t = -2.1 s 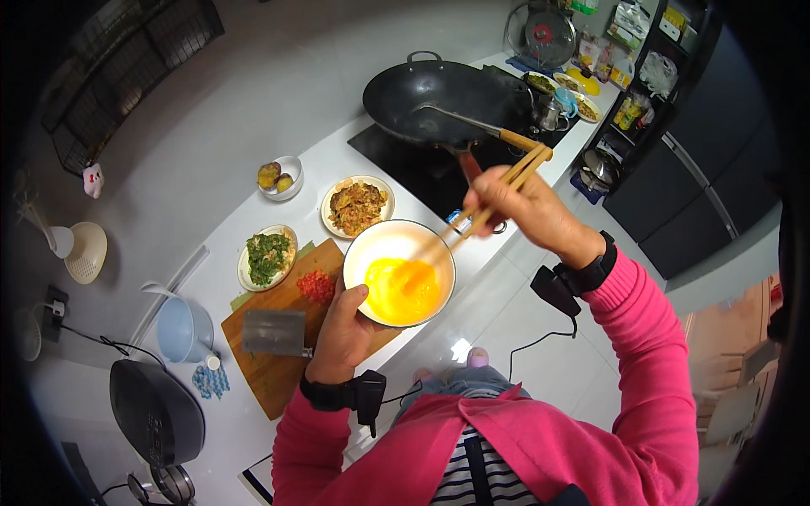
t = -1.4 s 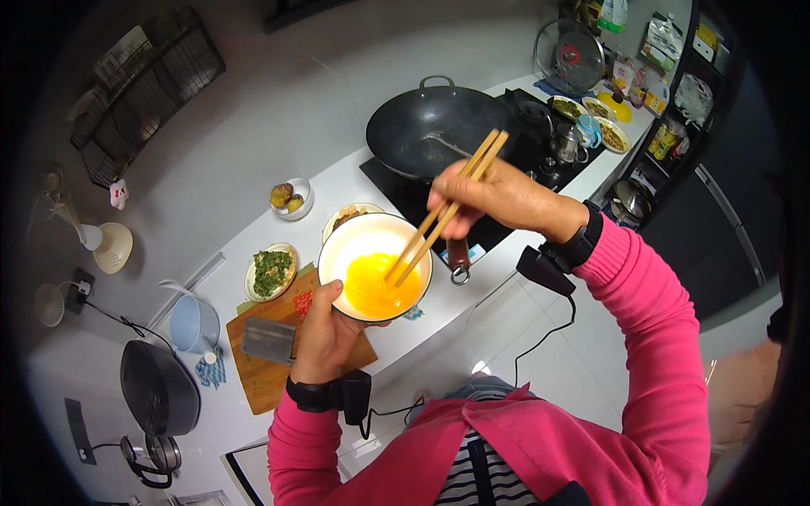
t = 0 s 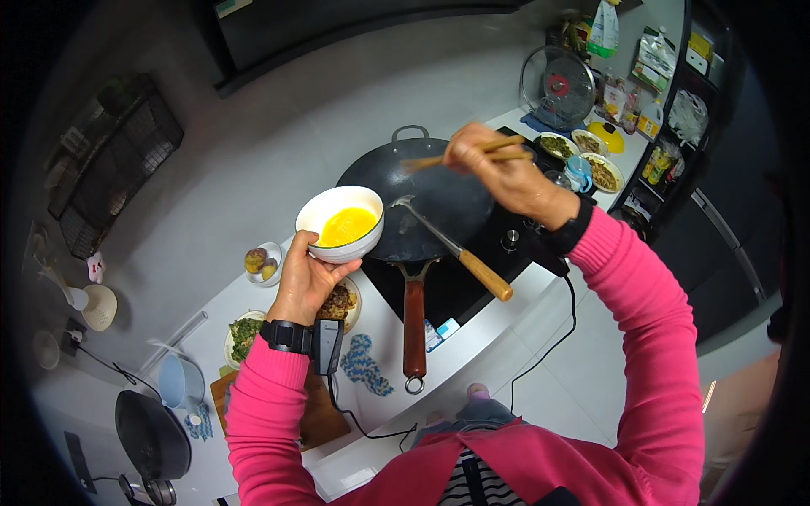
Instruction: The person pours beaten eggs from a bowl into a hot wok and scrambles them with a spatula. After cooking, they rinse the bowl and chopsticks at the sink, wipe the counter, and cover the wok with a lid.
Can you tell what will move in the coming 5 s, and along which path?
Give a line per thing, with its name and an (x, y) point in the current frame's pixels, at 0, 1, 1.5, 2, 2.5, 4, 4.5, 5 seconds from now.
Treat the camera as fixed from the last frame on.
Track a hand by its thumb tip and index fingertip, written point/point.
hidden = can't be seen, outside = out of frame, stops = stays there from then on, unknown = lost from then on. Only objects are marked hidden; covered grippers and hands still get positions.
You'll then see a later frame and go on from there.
white bowl with dark rim: (339, 224) (361, 200) (391, 210) (391, 193) (371, 183) (367, 199) (355, 205) (342, 209)
pair of wooden chopsticks: (468, 154) (497, 130) (543, 125) (554, 125) (525, 116) hidden (460, 145) (465, 192)
metal spatula with wooden handle: (453, 248) (486, 137) (528, 126) (535, 124) (499, 126) (448, 134) (449, 167) (466, 233)
yellow eggs: (346, 228) (373, 197) (410, 210) (438, 207) (438, 207) (437, 211) (442, 202) (437, 204)
left hand: (317, 232)/(334, 223) (342, 201)/(345, 207) (389, 199)/(369, 206) (391, 206)/(375, 168) (367, 206)/(353, 160) (366, 217)/(340, 172) (355, 219)/(323, 183) (330, 220)/(330, 221)
right hand: (458, 144)/(452, 157) (491, 164)/(486, 151) (527, 153)/(529, 138) (534, 143)/(535, 132) (500, 126)/(497, 115) (435, 98)/(440, 103) (465, 181)/(456, 173) (484, 232)/(468, 231)

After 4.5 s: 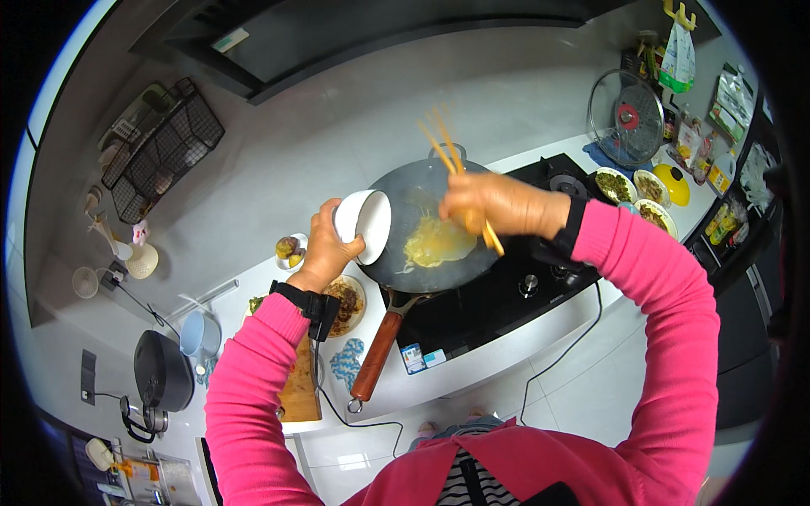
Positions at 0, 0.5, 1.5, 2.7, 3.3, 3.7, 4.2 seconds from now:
white bowl with dark rim: (363, 225) (353, 225) (191, 504) outside outside stops
pair of wooden chopsticks: (463, 185) (463, 236) outside outside outside stops
metal spatula with wooden handle: (445, 209) (451, 279) stops
chrome faucet lever: hidden hidden outside (169, 487) stops
left hand: (360, 239)/(337, 199) (336, 235)/(342, 234) outside/(194, 505) outside outside stops
right hand: (463, 225)/(451, 216) (472, 282)/(455, 278) outside (162, 483)/(166, 479) stops

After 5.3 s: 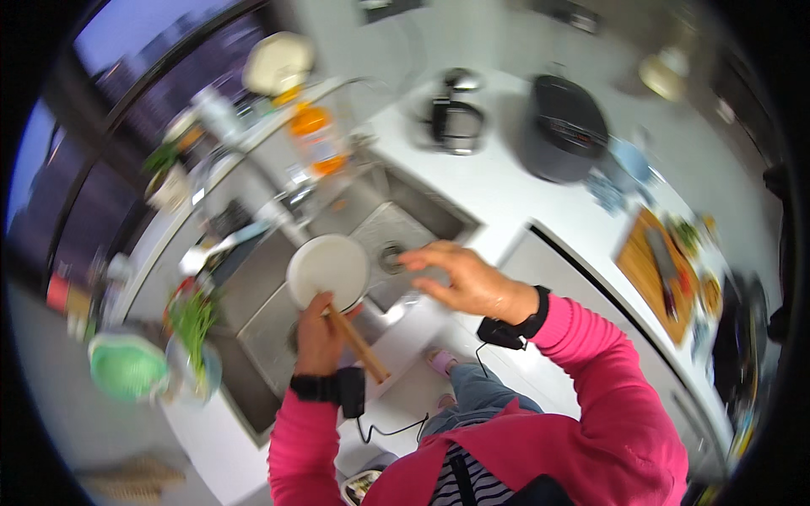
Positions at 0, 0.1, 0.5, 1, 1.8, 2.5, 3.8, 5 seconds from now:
white bowl with dark rim: (328, 273) (364, 276) (594, 301) (701, 332) (734, 307) stops
pair of wooden chopsticks: (353, 339) (374, 348) (558, 371) (677, 373) (719, 335) (729, 333) stops
metal spatula with wooden handle: hidden hidden (754, 356) (754, 356) (761, 340) hidden hidden hidden
left hand: (327, 294)/(329, 286) (358, 299)/(362, 290) (590, 321)/(581, 303) (700, 344)/(691, 332) (734, 312)/(727, 307) stops
right hand: (419, 285)/(405, 259) (469, 309)/(458, 283) (663, 359)/(667, 340) (749, 401)/(754, 395) (761, 358)/(764, 353) unknown

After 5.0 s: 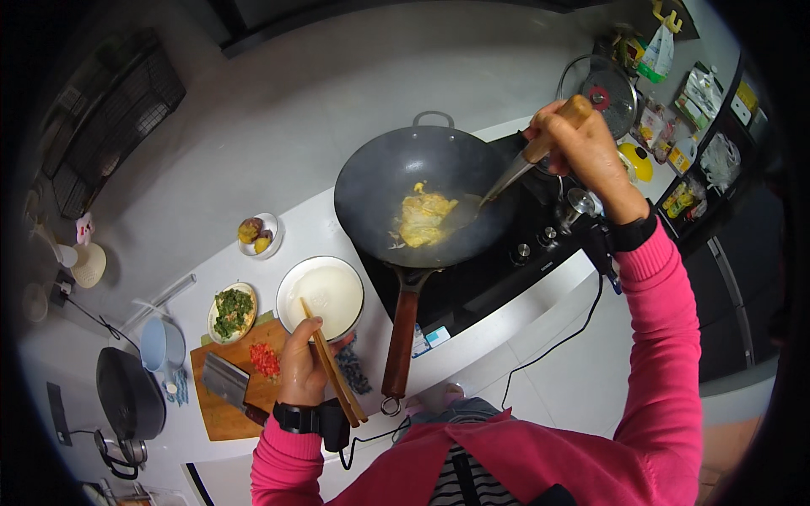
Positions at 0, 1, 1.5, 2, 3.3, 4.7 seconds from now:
metal spatula with wooden handle: (516, 170) (470, 176) (491, 178) (472, 180) (469, 183) (451, 183)
yellow eggs: (424, 218) (419, 208) (415, 206) (403, 197) (413, 211) (411, 213)
right hand: (541, 115)/(534, 128) (510, 114)/(501, 140) (524, 125)/(515, 134) (504, 136)/(495, 148) (507, 141)/(497, 150) (494, 145)/(483, 160)

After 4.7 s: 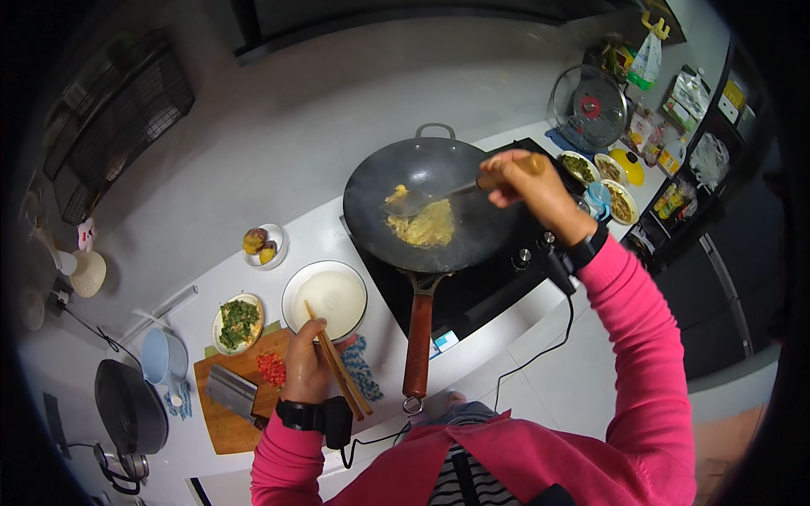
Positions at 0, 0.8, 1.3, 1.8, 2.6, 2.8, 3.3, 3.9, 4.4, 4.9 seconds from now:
white bowl with dark rim: (324, 301) (326, 303) (324, 305) (326, 304) (325, 287) (328, 285) (326, 284) (323, 286) (322, 295) (321, 298)
metal spatula with wooden handle: (463, 190) (489, 192) (486, 191) (473, 190) (521, 166) (497, 162) (475, 161) (514, 161) (499, 168) (477, 181)
yellow eggs: (423, 220) (419, 215) (422, 212) (431, 222) (441, 224) (430, 213) (421, 194) (443, 213) (434, 217) (436, 216)
left hand: (321, 320)/(328, 311) (323, 322)/(330, 311) (320, 324)/(327, 312) (323, 323)/(328, 311) (322, 309)/(325, 294) (325, 306)/(326, 291) (324, 304)/(322, 289) (321, 308)/(321, 292) (321, 315)/(323, 304) (320, 319)/(321, 307)
right hand: (502, 154)/(491, 168) (514, 160)/(506, 169) (532, 143)/(517, 152) (506, 154)/(498, 163) (534, 103)/(527, 112) (522, 112)/(513, 123) (508, 109)/(496, 123) (538, 103)/(529, 117) (529, 117)/(519, 130) (509, 135)/(501, 147)

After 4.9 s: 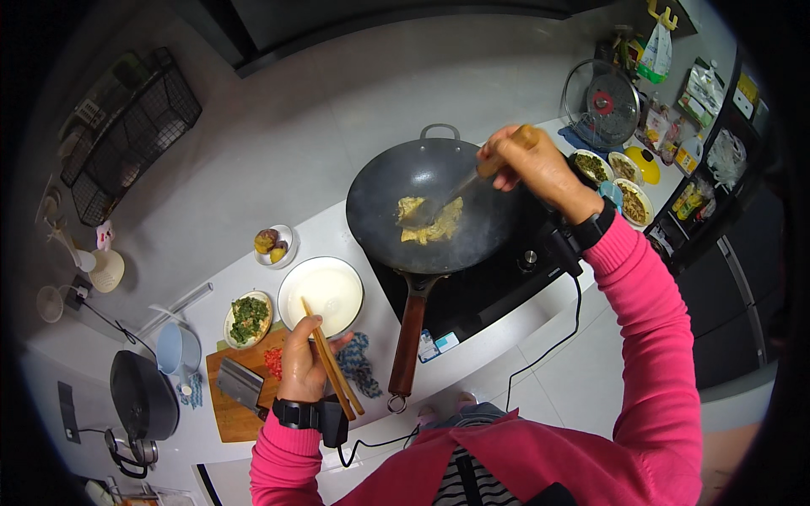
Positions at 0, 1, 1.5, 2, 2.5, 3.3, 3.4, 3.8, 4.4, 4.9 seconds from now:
white bowl with dark rim: (320, 297) (313, 316) (312, 327) (311, 333) (312, 322) (313, 320) (313, 322) (317, 323) (313, 325) (307, 327)
pair of wooden chopsticks: (332, 359) (330, 373) (333, 381) (334, 386) (336, 378) (334, 378) (334, 379) (336, 377) (333, 378) (326, 380)
metal spatula with wooden handle: (467, 183) (508, 232) (493, 244) (499, 239) (502, 240) (519, 201) (522, 200) (521, 201) (490, 202) (502, 192)
yellow eggs: (429, 219) (421, 223) (421, 223) (421, 223) (421, 223) (421, 223) (421, 223) (421, 223) (418, 216) (402, 221)
left hand: (317, 317)/(321, 305) (312, 335)/(313, 321) (311, 346)/(312, 330) (311, 351)/(312, 336) (311, 342)/(312, 327) (312, 341)/(313, 326) (313, 341)/(313, 327) (316, 343)/(315, 328) (312, 345)/(313, 331) (307, 346)/(308, 333)
right hand: (499, 135)/(492, 148) (548, 224)/(538, 226) (544, 230)/(534, 234) (550, 229)/(540, 228) (560, 230)/(551, 225) (553, 167)/(551, 164) (553, 160)/(550, 157) (555, 153)/(552, 150) (518, 192)/(510, 187) (535, 145)/(528, 148)

